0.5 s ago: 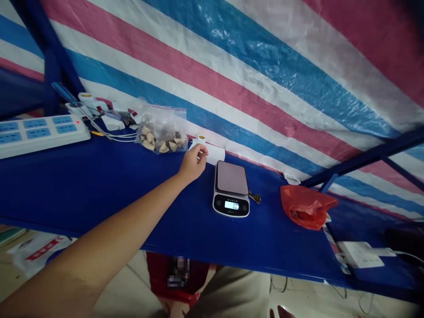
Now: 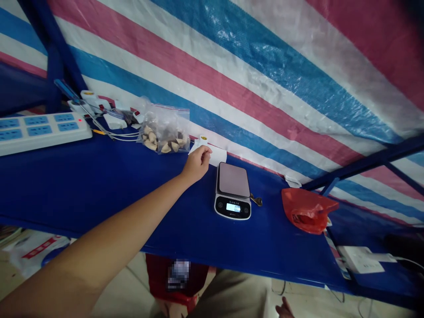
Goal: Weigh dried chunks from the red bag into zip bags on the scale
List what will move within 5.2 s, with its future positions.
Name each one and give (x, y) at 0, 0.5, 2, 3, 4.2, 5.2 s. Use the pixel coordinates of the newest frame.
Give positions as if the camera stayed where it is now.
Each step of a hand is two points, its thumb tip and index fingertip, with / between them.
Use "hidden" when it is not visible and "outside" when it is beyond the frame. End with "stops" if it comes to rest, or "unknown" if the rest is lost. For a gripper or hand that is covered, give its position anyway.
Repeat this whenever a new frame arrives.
clear zip bag: (168, 131) (168, 131) (168, 131) (179, 116) (264, 228) (328, 250)
small brass keys: (256, 201) (256, 201) (274, 203) (260, 200) hidden hidden
left hand: (208, 154)/(211, 154) (209, 162)/(200, 165) (197, 147)/(201, 143) (188, 94)/(177, 91) (331, 207)/(323, 197) (365, 210)/(346, 202)

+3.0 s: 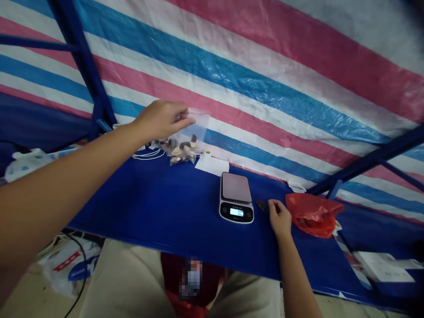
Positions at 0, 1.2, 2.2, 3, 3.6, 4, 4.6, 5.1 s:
clear zip bag: (187, 139) (266, 228) (336, 252) (365, 256) (379, 270) (335, 247) (315, 212) (313, 213)
red plastic bag: (313, 215) (313, 215) (313, 215) (318, 216) (317, 222) (305, 233) (301, 231) (300, 231)
left hand: (193, 124)/(185, 122) (313, 203)/(307, 195) (349, 205)/(335, 200) (316, 214)/(312, 219) (332, 216)/(320, 219) (331, 210)/(326, 210) (304, 198)/(308, 192) (303, 197)/(307, 191)
right hand: (271, 201)/(269, 203) (271, 232)/(273, 216) (354, 270)/(347, 265) (374, 272)/(366, 265) (393, 289)/(420, 300) (319, 246)/(345, 239) (301, 211)/(306, 199) (313, 207)/(318, 210)

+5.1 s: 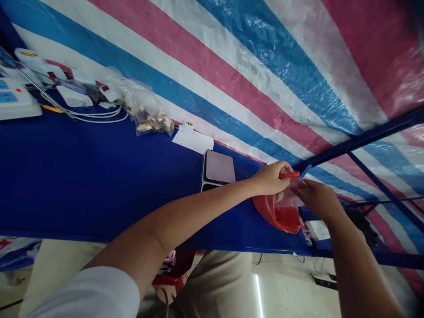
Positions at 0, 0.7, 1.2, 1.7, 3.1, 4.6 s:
clear zip bag: (289, 194) (295, 202) (318, 204) (339, 247) (145, 187) (147, 179)
red plastic bag: (277, 210) (274, 206) (274, 205) (280, 191) (278, 199) (278, 199)
left hand: (288, 181)/(292, 175) (283, 174)/(283, 168) (283, 173)/(284, 167) (316, 223)/(294, 194) (140, 182)/(139, 159) (147, 202)/(158, 178)
right hand: (290, 189)/(293, 192) (307, 202)/(310, 205) (335, 214)/(338, 218) (359, 268)/(351, 258) (187, 192)/(184, 180) (140, 181)/(160, 161)

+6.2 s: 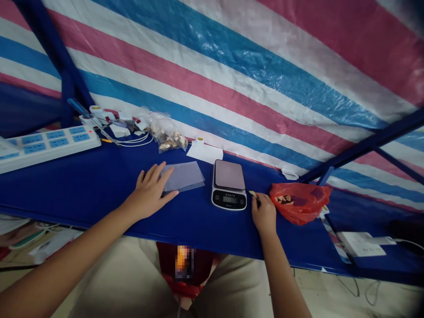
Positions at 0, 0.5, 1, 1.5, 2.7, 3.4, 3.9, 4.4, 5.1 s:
clear zip bag: (169, 135) (169, 135) (169, 135) (176, 138) (292, 241) (293, 240) (295, 241) (348, 244) (338, 236)
left hand: (177, 191)/(174, 170) (136, 157)/(127, 167) (170, 120)/(157, 115) (183, 129)/(178, 128) (311, 227)/(308, 216) (307, 213)/(324, 218) (295, 208)/(310, 221) (293, 205)/(298, 209) (305, 196)/(317, 196)
right hand: (255, 197)/(252, 194) (258, 196)/(257, 196) (257, 196)/(256, 198) (257, 196)/(255, 192) (311, 237)/(298, 226) (313, 237)/(299, 226) (311, 238)/(296, 227) (360, 253)/(343, 235) (352, 247)/(341, 234)

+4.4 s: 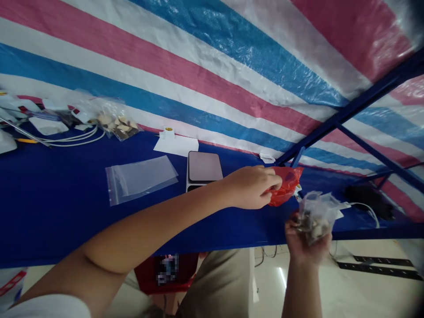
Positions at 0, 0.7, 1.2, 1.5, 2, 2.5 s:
clear zip bag: (317, 217) (309, 211) (327, 221) (294, 211) (277, 196) (275, 189)
red plastic bag: (285, 185) (283, 189) (277, 196) (261, 193) (256, 201) (256, 198)
left hand: (268, 192)/(273, 196) (280, 179)/(291, 178) (273, 178)/(271, 180) (272, 177)/(270, 180) (271, 176)/(268, 179) (267, 173)/(265, 176)
right hand: (326, 225)/(313, 211) (320, 220)/(311, 209) (347, 239)/(334, 225) (292, 216)/(298, 218) (274, 188)/(277, 190) (266, 180)/(270, 174)

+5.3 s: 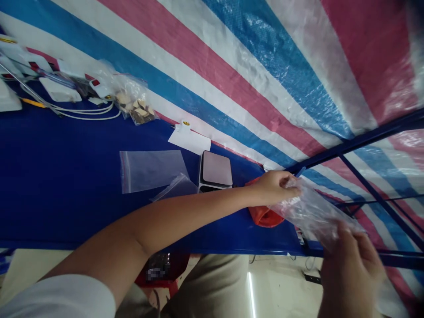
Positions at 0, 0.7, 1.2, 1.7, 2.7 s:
clear zip bag: (315, 212) (286, 201) (271, 207) (268, 219) (258, 226)
left hand: (305, 194)/(297, 189) (280, 179)/(272, 182) (278, 185)/(270, 187) (274, 193)/(264, 195) (252, 218)/(257, 202)
right hand: (339, 226)/(338, 227) (296, 213)/(290, 217) (286, 225)/(272, 223) unknown

